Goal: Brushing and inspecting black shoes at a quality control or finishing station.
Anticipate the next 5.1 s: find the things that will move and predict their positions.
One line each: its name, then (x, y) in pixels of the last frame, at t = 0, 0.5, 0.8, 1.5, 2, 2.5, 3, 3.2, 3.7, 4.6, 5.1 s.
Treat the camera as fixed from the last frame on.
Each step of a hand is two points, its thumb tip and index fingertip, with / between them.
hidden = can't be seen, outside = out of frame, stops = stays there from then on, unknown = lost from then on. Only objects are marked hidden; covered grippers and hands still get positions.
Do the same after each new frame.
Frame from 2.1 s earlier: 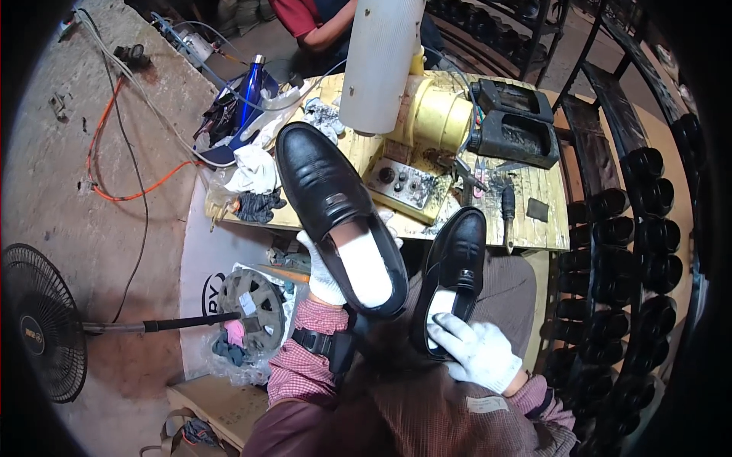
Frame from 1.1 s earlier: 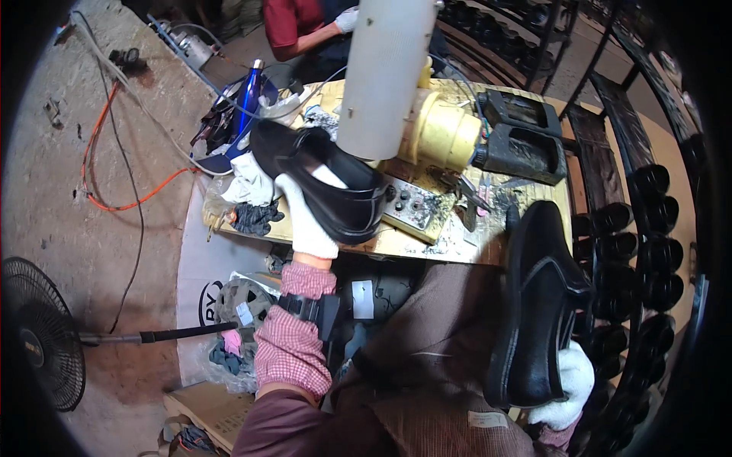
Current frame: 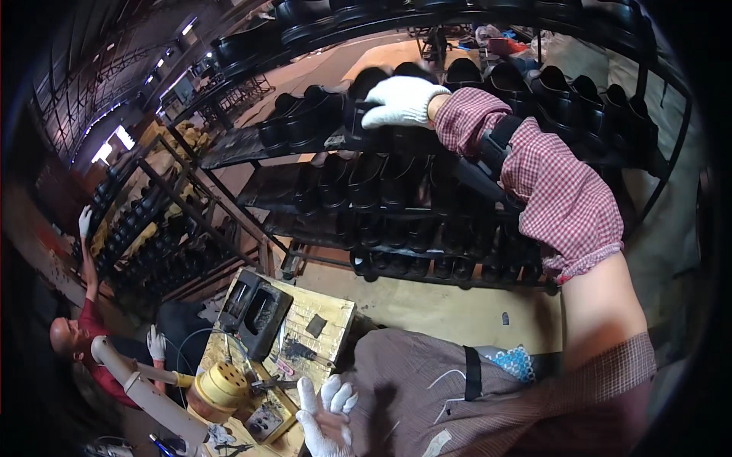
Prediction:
black leather loafer: (366, 105) (344, 124) hidden hidden hidden hidden hidden hidden hidden hidden hidden
black leather loafer: (414, 123) (389, 117) hidden hidden hidden hidden hidden hidden hidden hidden hidden
black leather loafer: (463, 78) (434, 131) (311, 373) (257, 448) outside (261, 444) outside outside outside (311, 428) (294, 434)
black leather loafer: (509, 87) (486, 105) (322, 325) (349, 421) (361, 415) (372, 410) (368, 411) (375, 394) (315, 404) (258, 448) outside
left hand: (299, 408)/(305, 382) (320, 418)/(326, 393) (315, 449)/(324, 404) outside/(250, 442) outside/(261, 444) outside/(248, 433) outside outside (328, 446)/(322, 435) outside/(261, 437) outside/(294, 444)
right hand: (367, 126)/(368, 96) (435, 154)/(450, 132) (414, 426)/(391, 399) (391, 409)/(366, 396) (397, 398)/(365, 382) (398, 392)/(371, 381) (398, 387)/(374, 380) (404, 373)/(388, 371) (362, 405)/(345, 392) (404, 413)/(370, 405) (374, 404)/(344, 395)

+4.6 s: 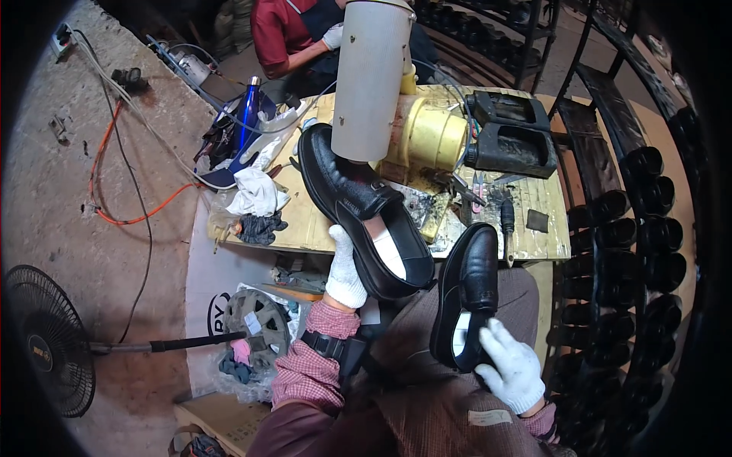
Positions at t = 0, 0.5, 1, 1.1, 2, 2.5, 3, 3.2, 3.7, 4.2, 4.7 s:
black leather loafer: (366, 211) (358, 241) (358, 213) (345, 206) (345, 244) (343, 260) (351, 264) (338, 269) (415, 309) (385, 283) (355, 238)
small black-tipped brush: (507, 225) (507, 225) (507, 225) (507, 225) (502, 211) (415, 291) (396, 305) (430, 325) (513, 289) (515, 215) (516, 218)
left hand: (330, 226)/(378, 205) (316, 255)/(385, 245) (327, 219)/(366, 204) (316, 208)/(348, 191) (313, 241)/(351, 223) (329, 262)/(354, 246) (314, 258)/(353, 238) (302, 268)/(344, 247) (371, 325)/(430, 316) (402, 288)/(435, 296) (349, 235)/(391, 224)
right hand: (480, 368)/(486, 331) (492, 338)/(497, 301) (505, 347)/(514, 314) (527, 319)/(536, 285) (506, 235)/(511, 194) (442, 315)/(426, 270) (435, 326)/(413, 294) (462, 339)/(451, 304) (516, 315)/(526, 270) (518, 240)/(528, 207) (479, 332)/(478, 319)

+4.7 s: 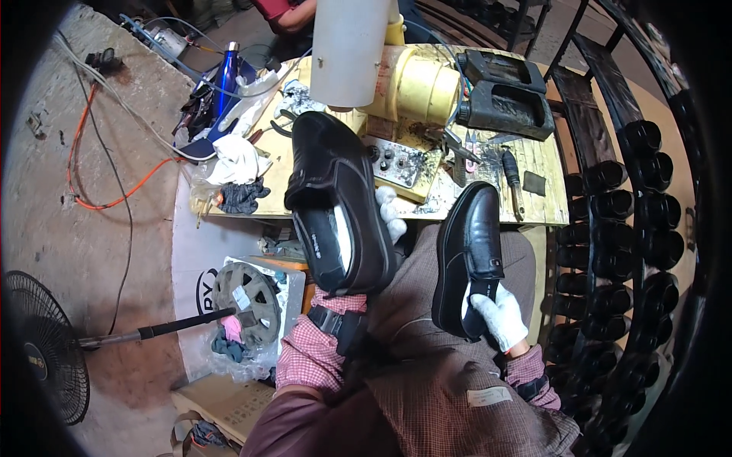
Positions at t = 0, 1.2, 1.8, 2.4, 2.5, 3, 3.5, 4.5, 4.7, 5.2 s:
black leather loafer: (469, 258) (495, 221) hidden hidden hidden hidden hidden hidden hidden hidden
black leather loafer: (340, 206) (427, 270) hidden hidden hidden hidden hidden hidden hidden hidden
black leather loafer: hidden hidden hidden hidden hidden (496, 307) (359, 216) (347, 202) (334, 180) (296, 163)
black leather loafer: hidden hidden hidden hidden hidden (561, 328) (478, 284) stops
left hand: (333, 202)/(377, 188) (434, 226)/(464, 236) unknown
right hand: (474, 302)/(473, 288) (481, 320)/(484, 299) unknown

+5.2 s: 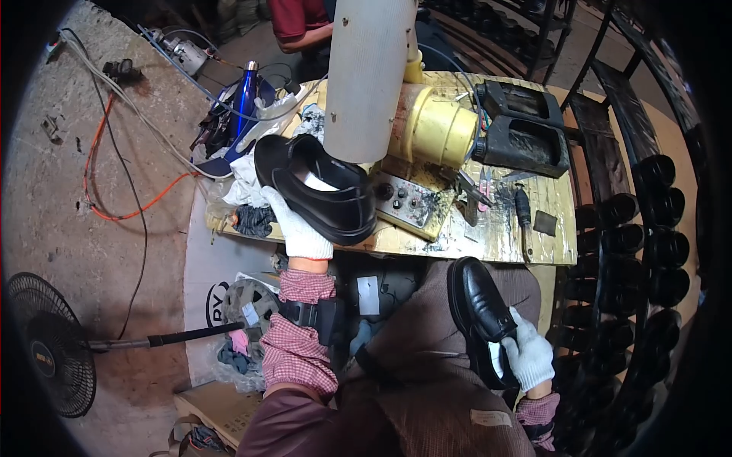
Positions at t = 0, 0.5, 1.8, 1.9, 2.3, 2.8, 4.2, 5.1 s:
black leather loafer: (317, 189) (368, 272) (326, 211) (327, 210) (423, 308) (467, 304) (467, 304) (457, 296)
black leather loafer: (485, 321) (485, 323) (485, 323) (485, 323) (521, 328) (415, 290) (370, 223) (310, 209)
left hand: (270, 185)/(303, 154) (298, 256)/(360, 226) (276, 216)/(316, 186) (273, 215)/(313, 184) (375, 280)/(433, 291) (367, 313)/(423, 279) (318, 224)/(386, 206) (266, 212)/(305, 178)
right hand: (506, 343)/(516, 310) (525, 242)/(538, 209) (523, 267)/(536, 228) (520, 277)/(539, 235) (532, 352)/(529, 336) (454, 345)/(465, 292) (497, 354)/(511, 323) (455, 374)/(444, 347)

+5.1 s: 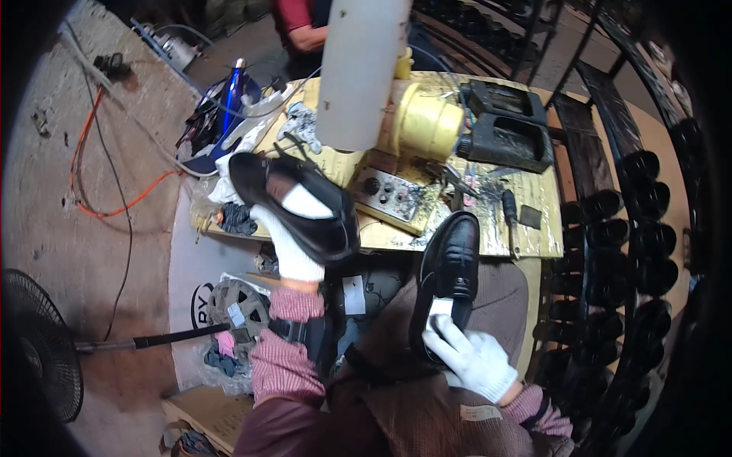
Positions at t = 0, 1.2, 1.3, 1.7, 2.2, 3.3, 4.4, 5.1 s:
black leather loafer: hidden hidden hidden hidden (548, 418) (345, 226) (346, 267) (381, 309)
black leather loafer: hidden hidden hidden hidden (575, 431) (455, 319) stops
small black-tipped brush: (510, 217) (510, 217) (510, 217) (510, 217) (510, 217) (510, 217) (489, 258) (426, 298)
left hand: (252, 209)/(290, 175) (480, 264)/(495, 251) (481, 268)/(497, 251) (469, 294)/(495, 266) (464, 343)/(488, 310) (302, 214)/(352, 193) (347, 254)/(379, 244) (365, 301)/(413, 299)

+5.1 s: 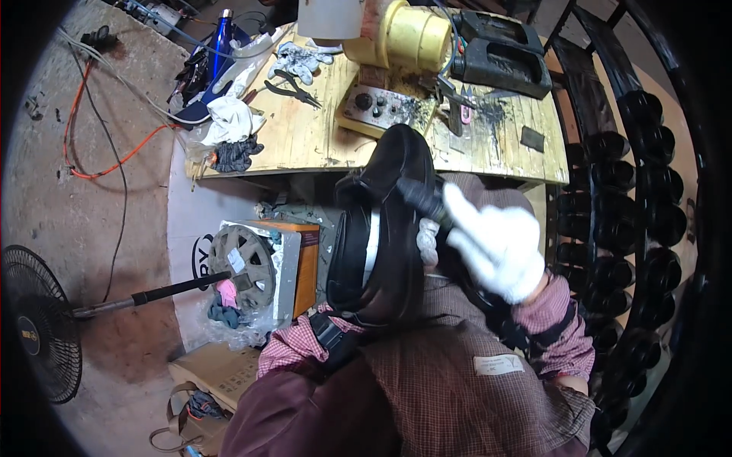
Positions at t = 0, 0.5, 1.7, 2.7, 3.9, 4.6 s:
black leather loafer: (381, 226) (382, 227) (355, 136) (423, 214) (438, 213) (506, 217)
black leather loafer: (463, 272) (463, 272) (463, 272) (505, 194) (335, 129) (329, 141)
small black-tipped brush: (429, 203) (491, 173) (504, 101) stops
left hand: (364, 218)/(415, 213) (345, 215)/(400, 211) (299, 141)/(358, 129) (375, 195)/(381, 184) (303, 135)/(345, 124) (311, 139)/(365, 126)
right hand: (457, 254)/(440, 214) (496, 209)/(497, 171) (498, 225)/(506, 174) (519, 256)/(522, 219) (455, 310)/(432, 269) (493, 354)/(502, 305)

